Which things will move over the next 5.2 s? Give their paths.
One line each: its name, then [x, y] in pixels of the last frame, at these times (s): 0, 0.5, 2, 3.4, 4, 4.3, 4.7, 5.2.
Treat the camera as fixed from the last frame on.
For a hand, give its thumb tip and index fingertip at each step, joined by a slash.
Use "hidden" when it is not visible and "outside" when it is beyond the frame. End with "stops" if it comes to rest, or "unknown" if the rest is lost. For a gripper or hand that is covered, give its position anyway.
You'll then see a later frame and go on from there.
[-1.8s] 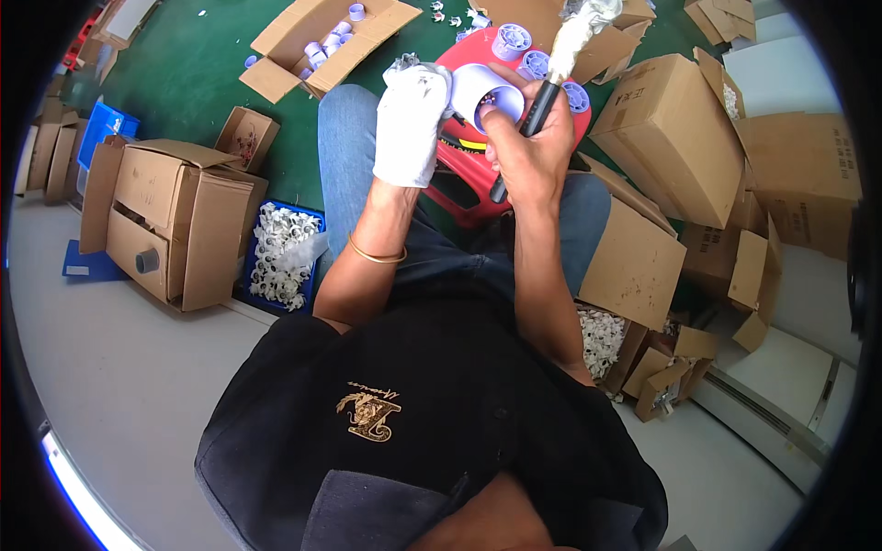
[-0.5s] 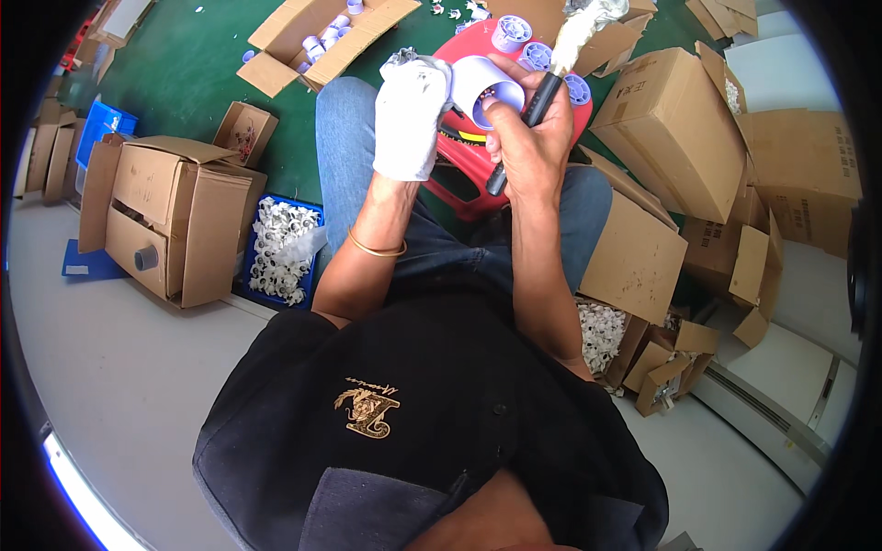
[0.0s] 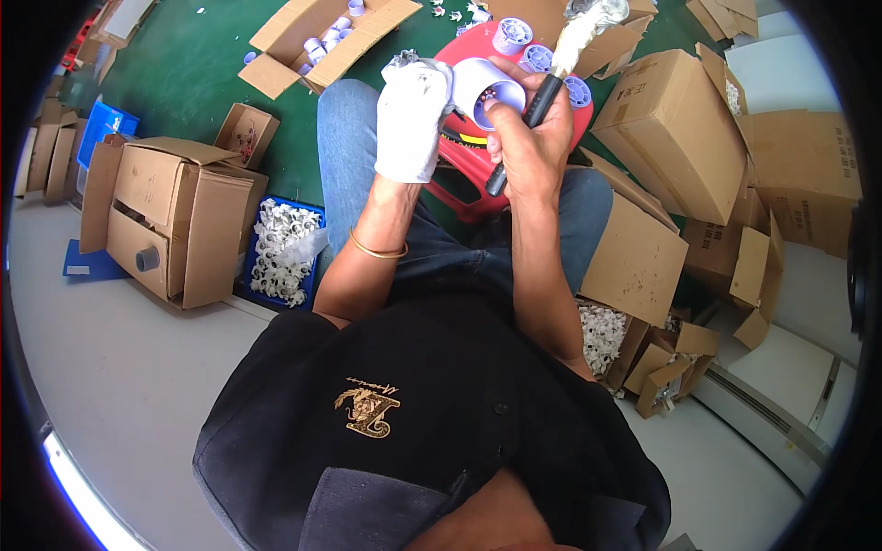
hammer with tape-wrapped head and black handle: [557, 72] [558, 71] [564, 80] [619, 142] [695, 214] [691, 229] [686, 230] [679, 226]
cloth-wrapped metal punch: [409, 63] [409, 63] [412, 68] [289, 200] [278, 156] [258, 134] [222, 95] [278, 139]
lavender plastic cup housing: [488, 92] [487, 93] [488, 98] [245, 180] [255, 134] [232, 107] [228, 66] outside
left hand: [446, 84]/[450, 75] [445, 89]/[445, 78] [448, 117]/[445, 80] [296, 188]/[292, 182] [279, 149]/[285, 152] [257, 127]/[261, 134] [220, 89]/[229, 94] [264, 124]/[274, 127]
right hand: [496, 110]/[523, 88] [494, 111]/[522, 88] [501, 118]/[528, 95] [583, 175]/[592, 158] [669, 221]/[668, 211] [668, 236]/[667, 225] [659, 236]/[659, 228] [651, 234]/[655, 226]

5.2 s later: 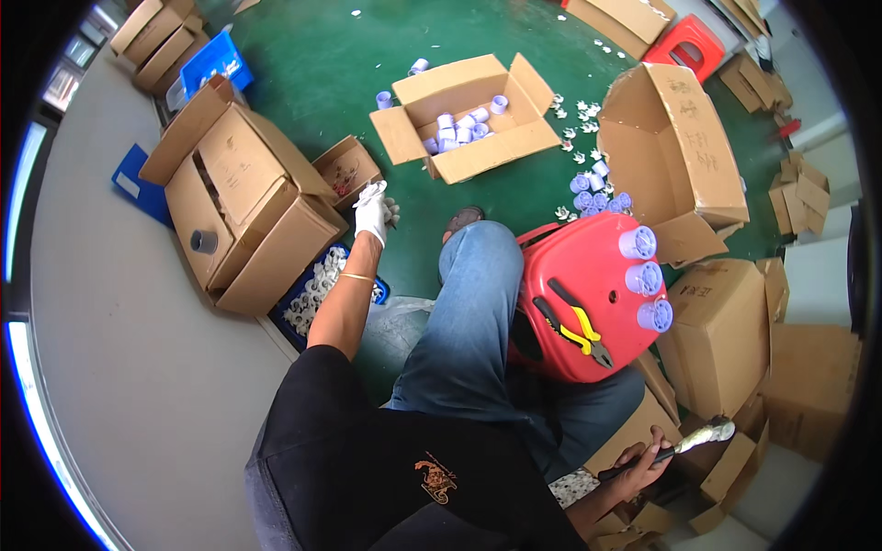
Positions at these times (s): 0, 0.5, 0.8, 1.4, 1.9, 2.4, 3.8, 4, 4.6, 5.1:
hammer with tape-wrapped head and black handle: [682, 445] [657, 454] [632, 434] [621, 420] [621, 421] [622, 420] [692, 351] [662, 360] [640, 347] [643, 391]
cloth-wrapped metal punch: [384, 204] [446, 110] [596, 153] [647, 205] [648, 223] [635, 265] [629, 297] [632, 296] [624, 284] [597, 200]
lavender plastic cup housing: [637, 242] [637, 242] [637, 242] [637, 242] [637, 257] [622, 295] hidden hidden hidden [613, 255]
lavender plastic cup housing: [644, 278] [644, 278] [644, 278] [644, 278] [644, 278] [644, 278] [644, 278] [644, 278] [636, 272] [629, 266]
left hand: [380, 183]/[387, 190] [460, 113]/[462, 109] [600, 164]/[605, 150] [649, 210]/[650, 198] [647, 228]/[650, 216] [632, 271]/[638, 259] [632, 305]/[629, 300] [628, 298]/[621, 294] [630, 290]/[615, 292] [602, 221]/[599, 220]
right hand: [659, 445]/[665, 438] [631, 451]/[640, 448] [606, 431]/[615, 430] [593, 418]/[600, 417] [593, 418]/[598, 417] [596, 417]/[600, 417] [677, 377]/[683, 358] [643, 384]/[655, 366] [639, 375]/[663, 354] [619, 414]/[643, 393]

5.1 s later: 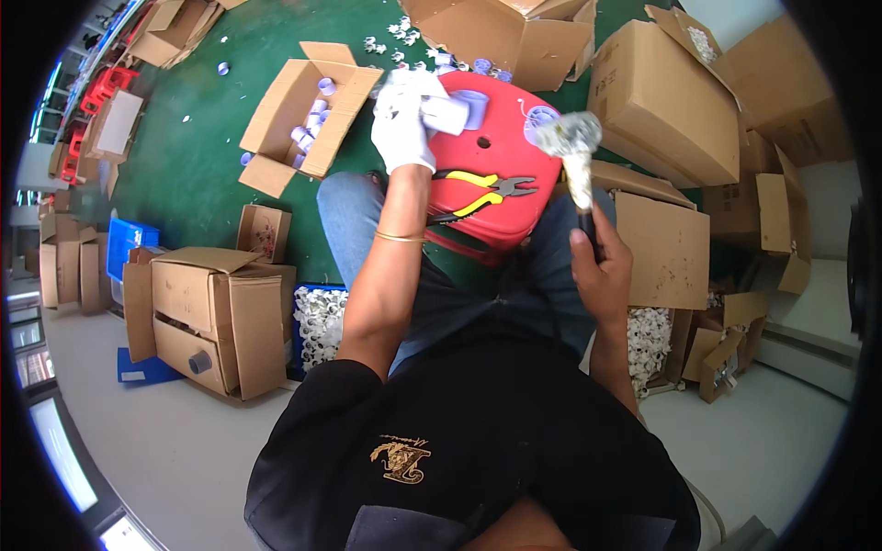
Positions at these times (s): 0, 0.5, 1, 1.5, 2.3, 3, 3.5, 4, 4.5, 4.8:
hammer with tape-wrapped head and black handle: [582, 198] [588, 214] [593, 228] [572, 210] [526, 173] [536, 156] [504, 147] [591, 202] [627, 253] [613, 241]
cloth-wrapped metal punch: [397, 90] [371, 113] [379, 114] [370, 112] [384, 125] [382, 151] [420, 153] [269, 97] [379, 35] [539, 78]
lavender plastic cup housing: [444, 114] [409, 127] [418, 131] [421, 130] [431, 141] [490, 171] [476, 172] [294, 98] hidden hidden
lavender plastic cup housing: [470, 109] [403, 95] [411, 75] [418, 60] stops
left hand: [418, 100]/[414, 100] [393, 106]/[392, 98] [402, 110]/[403, 103] [395, 108]/[382, 99] [409, 118]/[415, 126] [380, 136]/[410, 160] [441, 169]/[444, 166] [272, 95]/[275, 97] [383, 37]/[387, 28] [529, 85]/[526, 76]

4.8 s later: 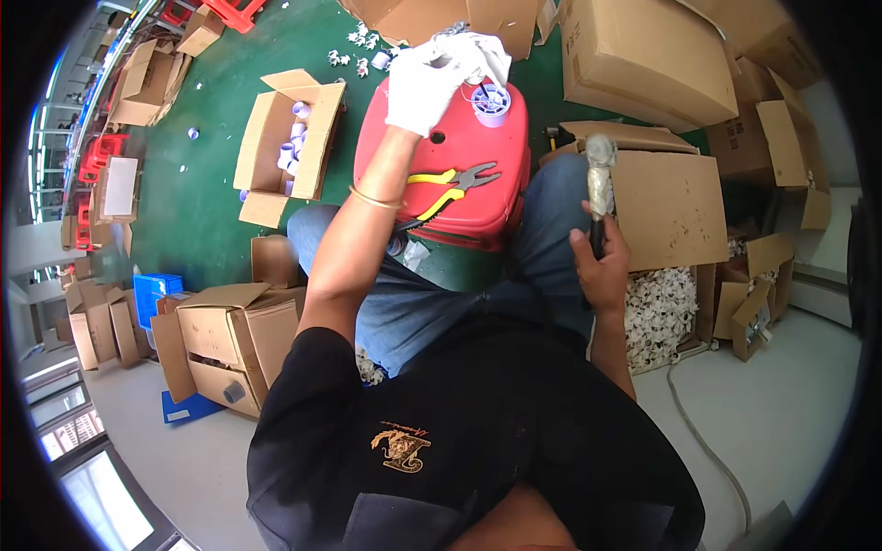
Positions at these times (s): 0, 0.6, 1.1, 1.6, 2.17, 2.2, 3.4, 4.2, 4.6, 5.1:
hammer with tape-wrapped head and black handle: [598, 209] [599, 221] [576, 199] [544, 164] [507, 118] [508, 109] [634, 209] [539, 189] [576, 193] [693, 217]
cloth-wrapped metal punch: [473, 56] [481, 66] [448, 101] [431, 98] [456, 108] [457, 107] [266, 137] [298, 143] [236, 179] [178, 159]
lavender plastic cup housing: [491, 105] [490, 106] [453, 130] [436, 130] [455, 134] [456, 135] [320, 131] [338, 134] [271, 152] [269, 146]
left hand: [463, 67]/[459, 58] [476, 76]/[466, 73] [452, 109]/[446, 99] [426, 111]/[421, 103] [445, 115]/[439, 110] [444, 116]/[439, 112] [265, 133]/[262, 132] [299, 146]/[310, 133] [239, 164]/[245, 154] [191, 147]/[191, 145]
right hand: [578, 236]/[584, 204] [579, 246]/[587, 216] [570, 225]/[568, 196] [542, 196]/[537, 179] [518, 151]/[513, 112] [521, 146]/[515, 104] [626, 232]/[627, 214] [523, 228]/[525, 185] [565, 229]/[567, 195] [671, 230]/[679, 213]

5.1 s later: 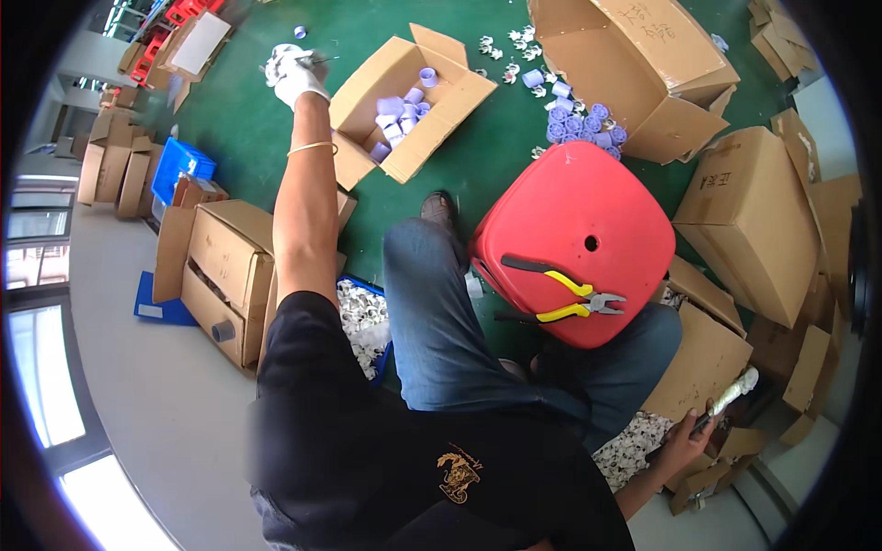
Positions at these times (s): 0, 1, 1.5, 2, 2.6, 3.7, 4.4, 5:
hammer with tape-wrapped head and black handle: [717, 408] [701, 395] [689, 406] [704, 339] [701, 326] [709, 319] [710, 319] [747, 321]
cloth-wrapped metal punch: [283, 61] [510, 102] [525, 102] [535, 133] [558, 235] [612, 178] [611, 227] [619, 231]
lavender plastic cup housing: [533, 79] [533, 79] [536, 83] [541, 90] [583, 224] [591, 228] [592, 245] [597, 248]
left hand: [304, 55]/[305, 54] [510, 95]/[504, 91] [523, 98]/[522, 90] [521, 73]/[533, 43] [565, 255]/[577, 218] [598, 183]/[606, 168] [610, 234]/[615, 228] [612, 239]/[617, 251]
right hand: [696, 409]/[709, 397] [680, 396]/[688, 391] [666, 402]/[677, 405] [682, 338]/[693, 330] [682, 326]/[691, 316] [686, 320]/[695, 312] [697, 326]/[687, 323] [691, 337]/[706, 297]

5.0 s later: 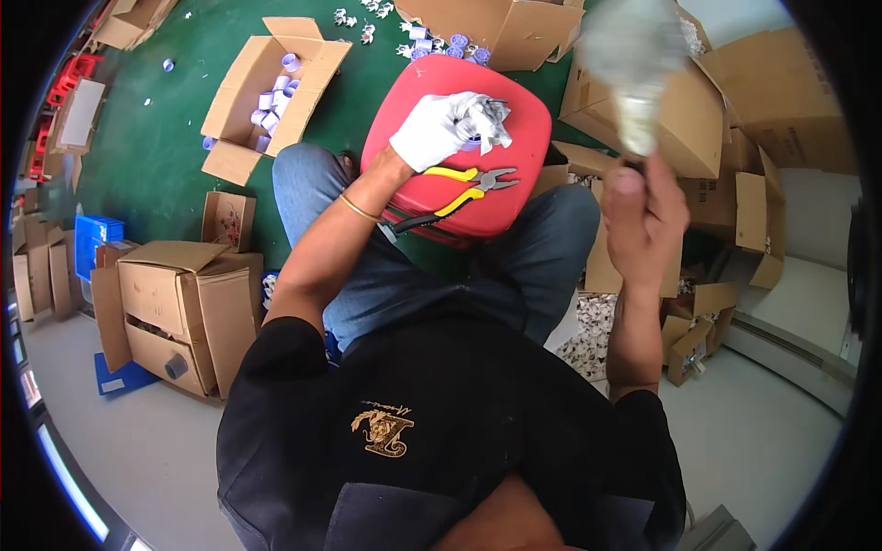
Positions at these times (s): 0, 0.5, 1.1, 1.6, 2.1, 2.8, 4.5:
hammer with tape-wrapped head and black handle: [635, 138] [666, 133] [551, 150] [624, 130] [593, 164] [572, 216] [573, 222]
cloth-wrapped metal punch: [484, 118] [484, 121] [475, 123] [479, 125] [450, 89] [319, 68] [154, 73]
lavender plastic cup housing: [470, 142] [469, 145] [462, 142] [466, 146] [458, 117] [364, 70] [254, 100]
left hand: [481, 127]/[488, 136] [482, 134]/[488, 135] [473, 139]/[485, 126] [471, 140]/[494, 131] [446, 113]/[461, 100] [320, 55]/[333, 53] [157, 59]/[164, 62]
right hand: [583, 172]/[582, 133] [625, 161]/[628, 116] [565, 176]/[564, 143] [604, 162]/[595, 146] [587, 188]/[592, 160] [562, 231]/[565, 212] [565, 236]/[569, 221]

